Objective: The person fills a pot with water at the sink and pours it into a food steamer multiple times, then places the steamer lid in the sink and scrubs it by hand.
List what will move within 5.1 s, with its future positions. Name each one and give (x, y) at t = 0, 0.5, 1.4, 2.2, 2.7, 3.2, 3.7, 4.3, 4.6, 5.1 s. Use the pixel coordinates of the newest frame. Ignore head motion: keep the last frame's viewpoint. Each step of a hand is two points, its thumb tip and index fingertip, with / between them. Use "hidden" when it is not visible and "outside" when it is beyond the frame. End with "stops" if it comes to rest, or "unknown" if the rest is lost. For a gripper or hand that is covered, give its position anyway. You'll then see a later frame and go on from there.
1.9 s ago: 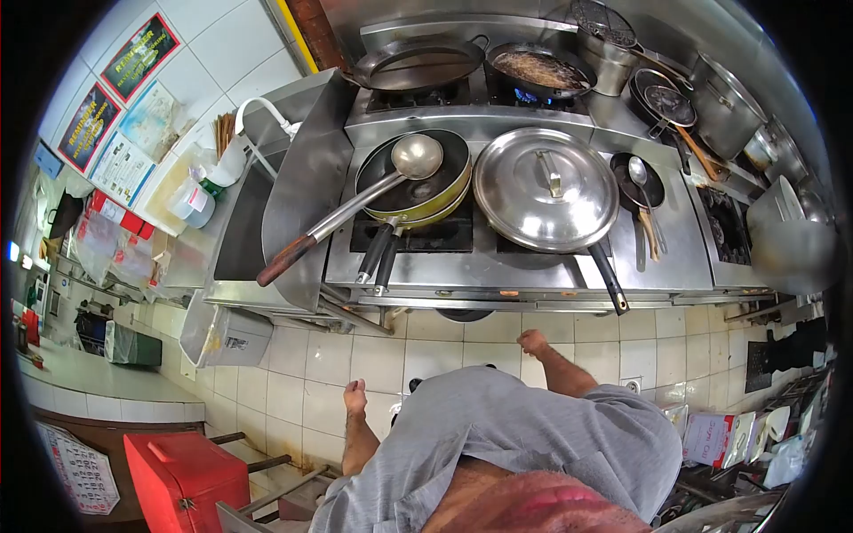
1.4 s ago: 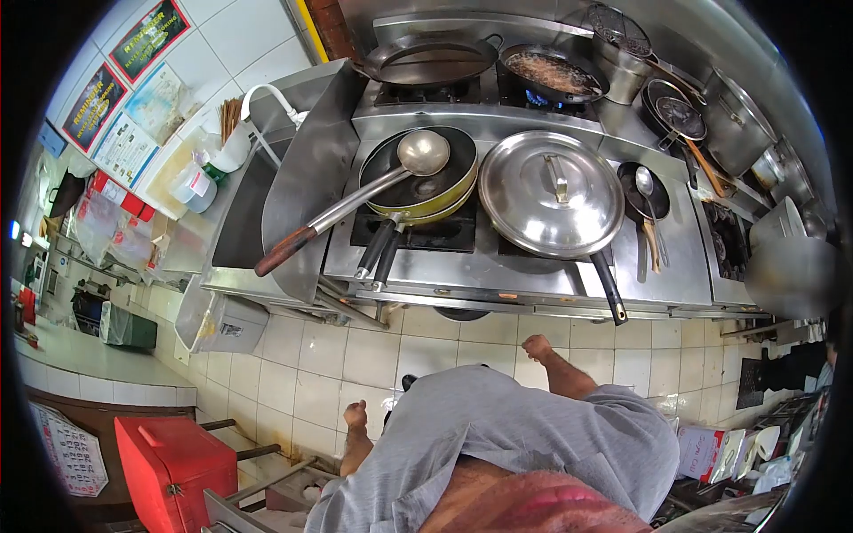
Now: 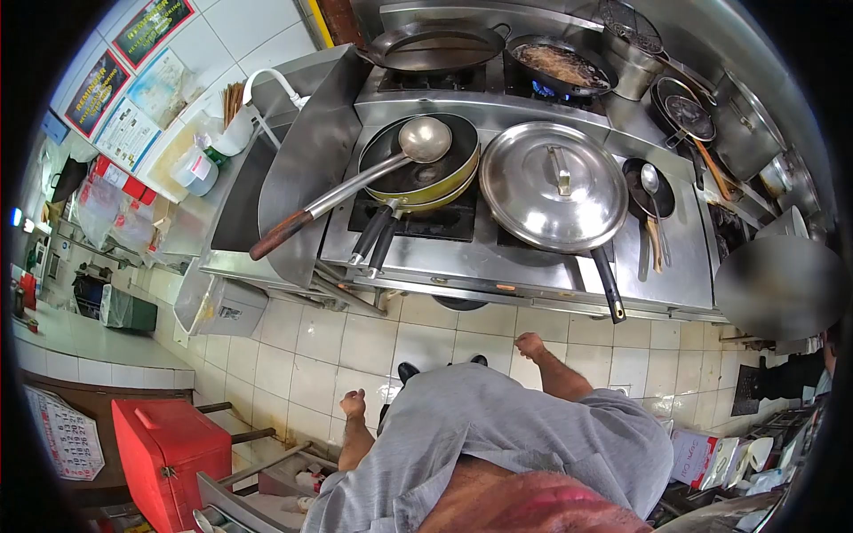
left hand: (361, 389)/(357, 392) (362, 387)/(355, 389) (351, 395)/(343, 395) (300, 410)/(299, 411) (299, 396)/(298, 397) (348, 389)/(342, 388) (358, 404)/(351, 404) (357, 406)/(349, 405) (357, 406)/(350, 405) (349, 407)/(352, 417)
right hand: (514, 343)/(515, 343) (512, 344)/(514, 344) (498, 334)/(500, 336) (389, 345)/(396, 338) (455, 344)/(458, 349) (567, 303)/(561, 307) (575, 295)/(568, 293) (572, 294)/(569, 293) (574, 294)/(570, 292) (514, 333)/(517, 330)

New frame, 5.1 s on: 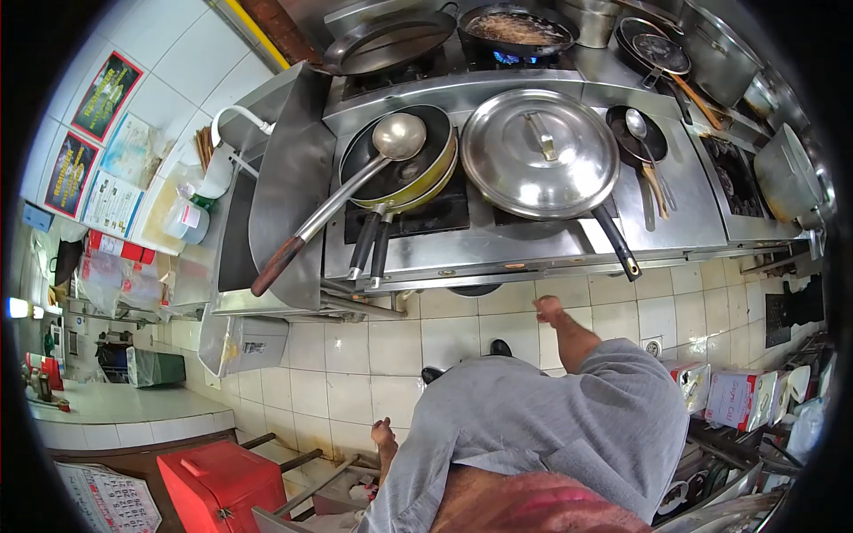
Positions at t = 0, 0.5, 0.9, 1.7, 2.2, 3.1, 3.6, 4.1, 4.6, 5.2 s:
metal saucepan with long handle: (299, 214) (299, 214) (299, 214) (299, 214) (299, 214) (299, 214) (299, 214) (299, 214) (291, 216) (202, 245)
left hand: (384, 416)/(389, 425) (350, 424)/(350, 426) (297, 431)/(297, 433) (301, 423)/(301, 425) (272, 409)/(273, 414) (269, 407)/(269, 410) (272, 409)/(272, 413) (279, 407)/(277, 408) (272, 394)/(271, 395) (264, 372)/(261, 372)
right hand: (534, 308)/(536, 305) (418, 326)/(420, 326) (263, 349)/(267, 349) (269, 142)/(279, 134) (279, 133)/(283, 118) (280, 135)/(279, 120) (276, 131)/(287, 122) (302, 219)/(305, 230) (282, 238)/(286, 240) (199, 270)/(201, 271)

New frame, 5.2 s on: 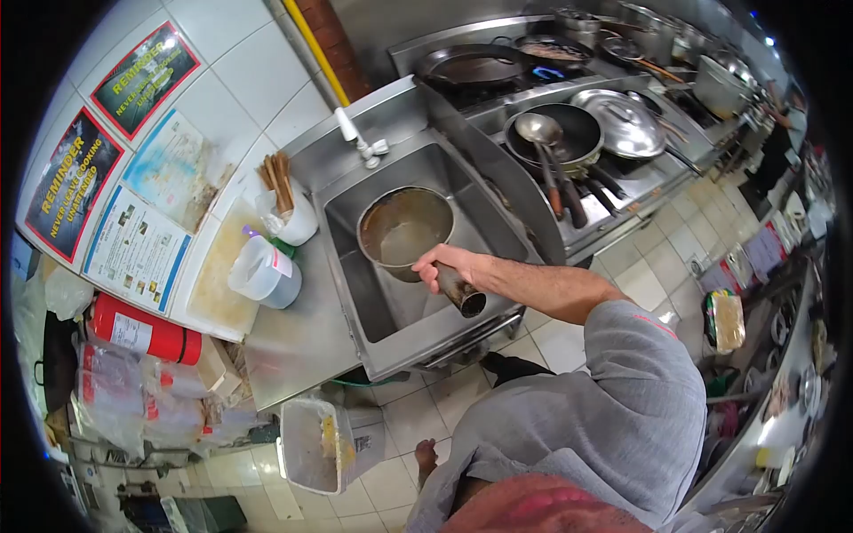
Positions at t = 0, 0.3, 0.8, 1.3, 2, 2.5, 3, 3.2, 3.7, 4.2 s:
metal saucepan with long handle: (407, 233) (437, 276) (622, 313) (742, 258) (776, 215) (784, 191) (777, 159) (775, 147) (778, 126) (775, 100)
left hand: (437, 442)/(433, 445) (439, 452)/(436, 454) (483, 411)/(480, 413) (572, 367)/(564, 376) (681, 229)/(675, 227) (690, 222)/(685, 220) (728, 168)/(724, 167) (752, 136)/(750, 135) (762, 80)/(759, 75) (745, 58)/(741, 54)
right hand: (416, 266)/(426, 264) (459, 325)/(474, 323) (642, 362)/(655, 362) (744, 294)/(748, 297) (774, 232)/(776, 238) (784, 204)/(787, 209) (778, 169)/(780, 173) (776, 157)/(779, 161) (780, 135)/(782, 138) (779, 108)/(779, 108)

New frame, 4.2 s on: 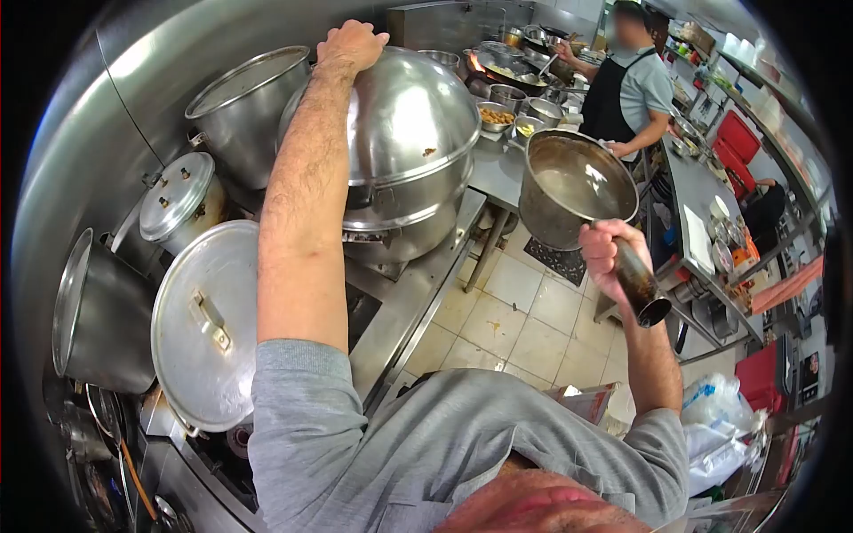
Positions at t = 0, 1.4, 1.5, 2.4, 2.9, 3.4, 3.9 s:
metal saucepan with long handle: (576, 191) (460, 80) (451, 88) (440, 103) (439, 106) (433, 100) (494, 67)
domed steel steamer lid: (386, 116) (331, 90) (330, 92) (315, 99) (314, 100) (310, 103) (328, 97)
left hand: (383, 35)/(369, 28) (259, 24)/(252, 22) (253, 26)/(248, 24) (226, 41)/(225, 36) (224, 42)/(222, 37) (223, 42)/(222, 36) (240, 34)/(231, 28)
right hand: (603, 224)/(597, 229) (482, 87)/(480, 96) (476, 98)/(477, 104) (483, 118)/(489, 124) (486, 126)/(490, 130) (494, 138)/(477, 127) (524, 124)/(511, 115)

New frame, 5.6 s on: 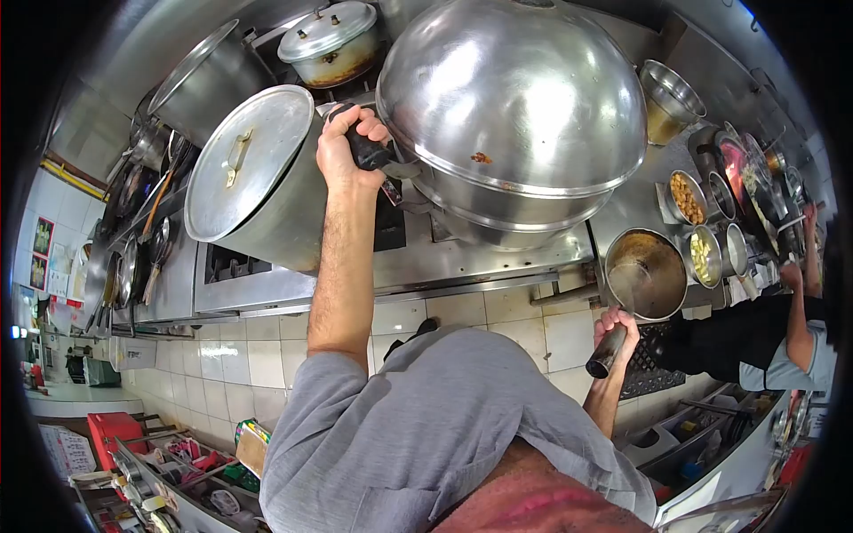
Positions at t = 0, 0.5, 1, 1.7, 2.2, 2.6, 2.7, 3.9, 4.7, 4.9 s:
metal saucepan with long handle: (645, 276) (645, 267) (641, 277) (583, 363) (305, 365) (191, 390) (174, 388) (97, 387) (79, 355) (75, 348)
perforated steel steamer tier with black handle: (509, 205) (509, 186) (502, 201) (438, 182) (438, 182) (438, 182) (438, 182) hidden hidden hidden
left hand: (356, 110)/(349, 110) (355, 76)/(344, 80) (357, 100)/(338, 98) (284, 287)/(275, 240) (188, 392)/(188, 385) (188, 418)/(191, 414) (187, 413)/(191, 410) (118, 397)/(120, 396) (94, 372)/(96, 370) (88, 366)/(91, 364)
right hand: (623, 312)/(620, 308) (625, 301)/(622, 302) (618, 304)/(614, 301) (555, 332)/(549, 331) (319, 364)/(321, 367) (213, 389)/(216, 390) (197, 389)/(200, 389) (124, 378)/(127, 378) (92, 347)/(93, 345) (86, 331)/(86, 328)

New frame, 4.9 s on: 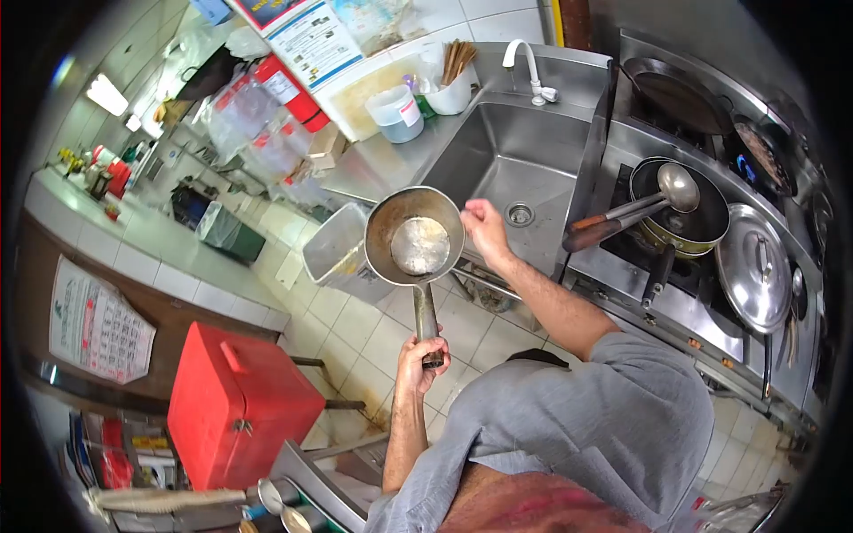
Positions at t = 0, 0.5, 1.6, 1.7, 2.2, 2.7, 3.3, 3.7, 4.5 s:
metal saucepan with long handle: (414, 239) (452, 157) (515, 169) stops
left hand: (438, 339)/(441, 328) (438, 222)/(443, 227) (495, 179)/(495, 187) (497, 177)/(496, 187) (480, 195)/(480, 188) (409, 195)/(407, 187) stops
right hand: (464, 213)/(467, 206) (511, 108)/(516, 114) (542, 111)/(556, 111) (537, 135)/(548, 136) (514, 230)/(526, 219) (511, 235)/(522, 223) stops

